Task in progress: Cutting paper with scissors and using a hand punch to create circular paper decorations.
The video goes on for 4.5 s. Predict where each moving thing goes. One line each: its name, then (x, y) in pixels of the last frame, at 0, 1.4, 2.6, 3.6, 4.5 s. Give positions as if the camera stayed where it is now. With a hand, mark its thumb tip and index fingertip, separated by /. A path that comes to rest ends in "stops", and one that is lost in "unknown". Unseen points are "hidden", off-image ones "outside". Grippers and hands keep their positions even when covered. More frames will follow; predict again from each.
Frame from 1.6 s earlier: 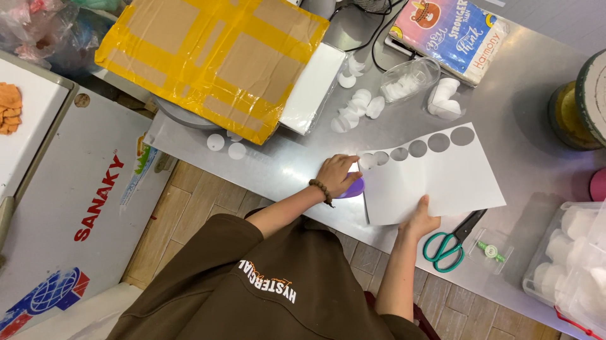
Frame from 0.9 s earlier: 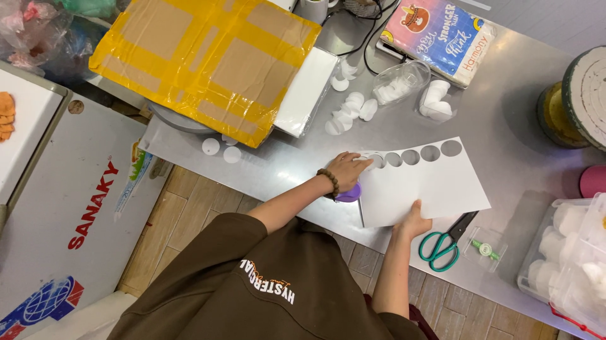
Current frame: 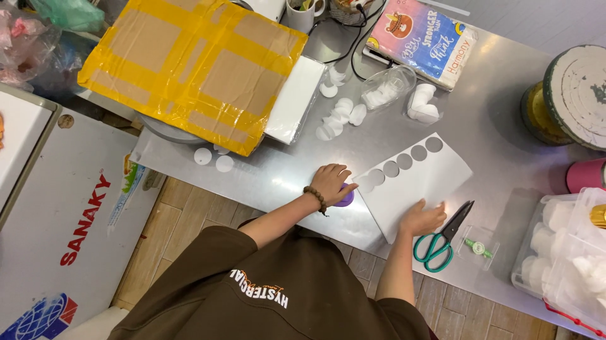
purple hand punch: (340, 195) (304, 164) (294, 178) (270, 172) (270, 172)
left hand: (356, 187)/(348, 174) (310, 166)/(304, 153) (287, 163)/(292, 169) (324, 200)/(323, 186) (335, 220)/(338, 206)
right hand: (422, 201)/(437, 202) (335, 201)/(340, 192) (332, 207)/(337, 205) (347, 212)/(349, 208) (352, 205)/(339, 202)

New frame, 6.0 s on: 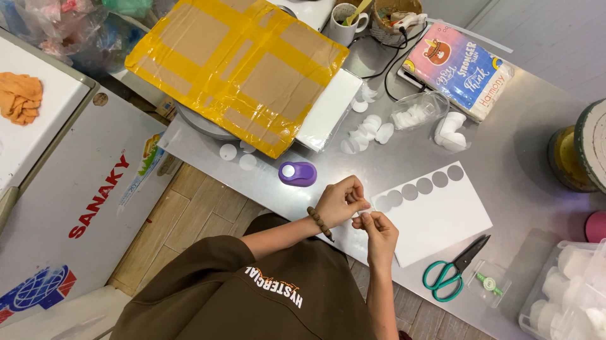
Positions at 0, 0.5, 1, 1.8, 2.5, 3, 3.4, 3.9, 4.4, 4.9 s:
white paper circle: (360, 212) (346, 156) (348, 142) (343, 160) stops
stack of white paper circles: (359, 201) (359, 201) (359, 201) (360, 213) (358, 213) (355, 217) (355, 218) (355, 218) (356, 220) (354, 224)
left hand: (368, 205)/(358, 197) (352, 168)/(350, 168) (351, 161)/(355, 151) (354, 218)/(355, 199) (352, 221)/(355, 201) (345, 224)/(342, 217) (342, 218)/(340, 196) (350, 218)/(344, 213) (350, 218)/(350, 206) (349, 218)/(347, 214)
right hand: (365, 215)/(361, 217) (368, 214)/(371, 202) (364, 219)/(369, 213) (364, 223)/(373, 218) (355, 221)/(364, 217) (364, 222)/(363, 213) (364, 222)/(362, 213) (362, 222)/(366, 214) stops

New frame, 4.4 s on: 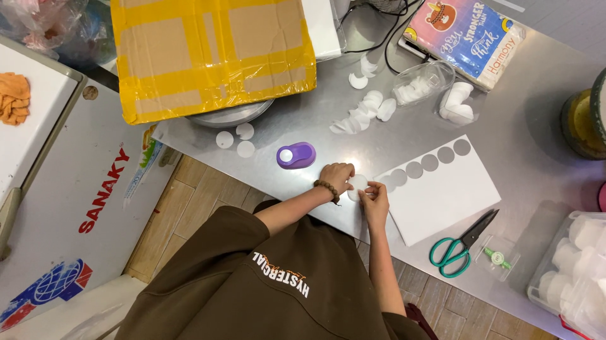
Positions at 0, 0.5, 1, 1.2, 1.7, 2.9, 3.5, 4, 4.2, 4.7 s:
small bunch of white paper circles: hidden (359, 188) (357, 209) (368, 213) (372, 207) (398, 181) (409, 198) (417, 223) (416, 230) (410, 226)
left hand: (352, 187)/(350, 176) (351, 188)/(348, 184) (350, 210)/(348, 199) (356, 189)/(351, 175) (351, 186)/(349, 180) (390, 191)/(396, 181) (395, 212)/(400, 199) (401, 238)/(403, 220) (400, 248)/(400, 231) (395, 244)/(399, 226)
right hand: (360, 190)/(368, 183) (359, 192)/(368, 185) (357, 213)/(357, 212) (370, 214)/(369, 212) (373, 210)/(373, 208) (419, 185)/(398, 173) (432, 208)/(407, 178) (431, 245)/(406, 189) (429, 243)/(406, 194) (427, 241)/(407, 200)

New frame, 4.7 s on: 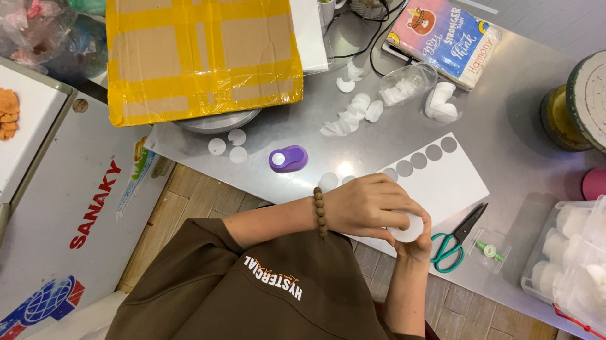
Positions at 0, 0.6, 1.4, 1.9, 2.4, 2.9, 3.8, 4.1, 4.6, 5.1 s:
small bunch of white paper circles: (406, 227) (405, 230) (403, 212) (367, 198) (329, 129) (321, 127) stops
stack of white paper circles: (350, 191) (350, 191) (350, 191) (350, 191) (350, 191) (349, 186) (353, 191) (368, 183) (385, 191) (380, 174)
left hand: (392, 244)/(394, 227) (390, 246)/(393, 230) (397, 208)/(388, 202) (372, 190)/(369, 186) (332, 125)/(328, 121) (341, 164)/(344, 150) (347, 163)/(341, 163) (357, 186)/(357, 184) (363, 180)/(358, 165) (381, 172)/(382, 169)
right hand: (423, 241)/(402, 202) (423, 238)/(398, 207) (402, 211)/(399, 210) (369, 203)/(367, 206) (375, 211)/(370, 215) (344, 203)/(362, 192) (353, 201)/(366, 191) (362, 194)/(367, 190) (386, 198)/(385, 193) (379, 177)/(376, 165)

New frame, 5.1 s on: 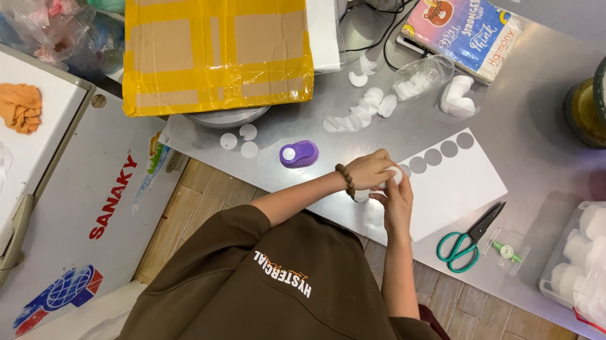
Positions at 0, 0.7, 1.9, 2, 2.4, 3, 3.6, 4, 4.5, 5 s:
stack of white paper circles: (393, 176) (386, 210) (404, 189) (406, 197) (393, 204) (386, 182) (388, 185) (393, 192) (370, 212) (366, 211)
left hand: (393, 172)/(395, 169) (351, 181)/(355, 167) (381, 177)/(379, 171) (358, 191)/(366, 172) (366, 184)/(364, 167) (384, 173)/(367, 174) (384, 187)/(387, 171) (345, 189)/(354, 172) (358, 167)/(360, 156) (372, 167)/(384, 159)
right hand: (391, 177)/(389, 165) (389, 208)/(386, 207) (404, 191)/(419, 181) (406, 197)/(414, 188) (394, 205)/(400, 198) (385, 185)/(393, 172) (403, 183)/(396, 175) (395, 188)/(403, 183) (361, 216)/(372, 198) (362, 212)/(370, 206)

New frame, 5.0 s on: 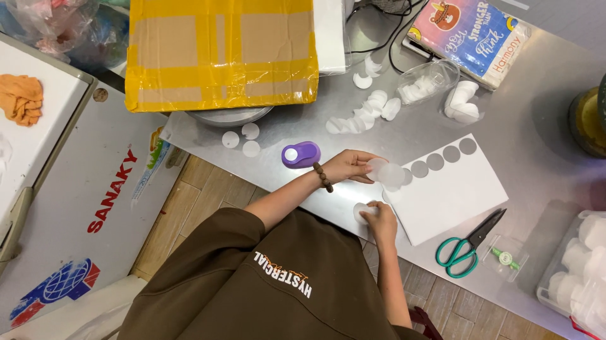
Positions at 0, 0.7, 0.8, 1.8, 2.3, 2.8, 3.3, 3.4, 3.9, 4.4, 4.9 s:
stack of white paper circles: (365, 212) (394, 182) (396, 185) (392, 198) (390, 207) (391, 203) (393, 198) (392, 199) (388, 202) (384, 205) (380, 212)
left hand: (372, 169)/(384, 161) (390, 175)/(393, 168) (388, 173)/(392, 169) (349, 178)/(354, 167) (351, 174)/(355, 165) (385, 192)/(387, 180) (385, 202)/(400, 186) (383, 208)/(398, 197) (386, 215)/(397, 208) (380, 209)/(397, 196) (374, 223)/(375, 212)
right hand: (361, 214)/(370, 208) (415, 178)/(404, 168) (396, 179)/(402, 174) (386, 203)/(400, 191) (386, 203)/(391, 201) (390, 198)/(394, 193) (407, 198)/(386, 184) (408, 200)/(383, 185) (397, 202)/(386, 186) (397, 200)/(384, 187) (403, 196)/(385, 182)

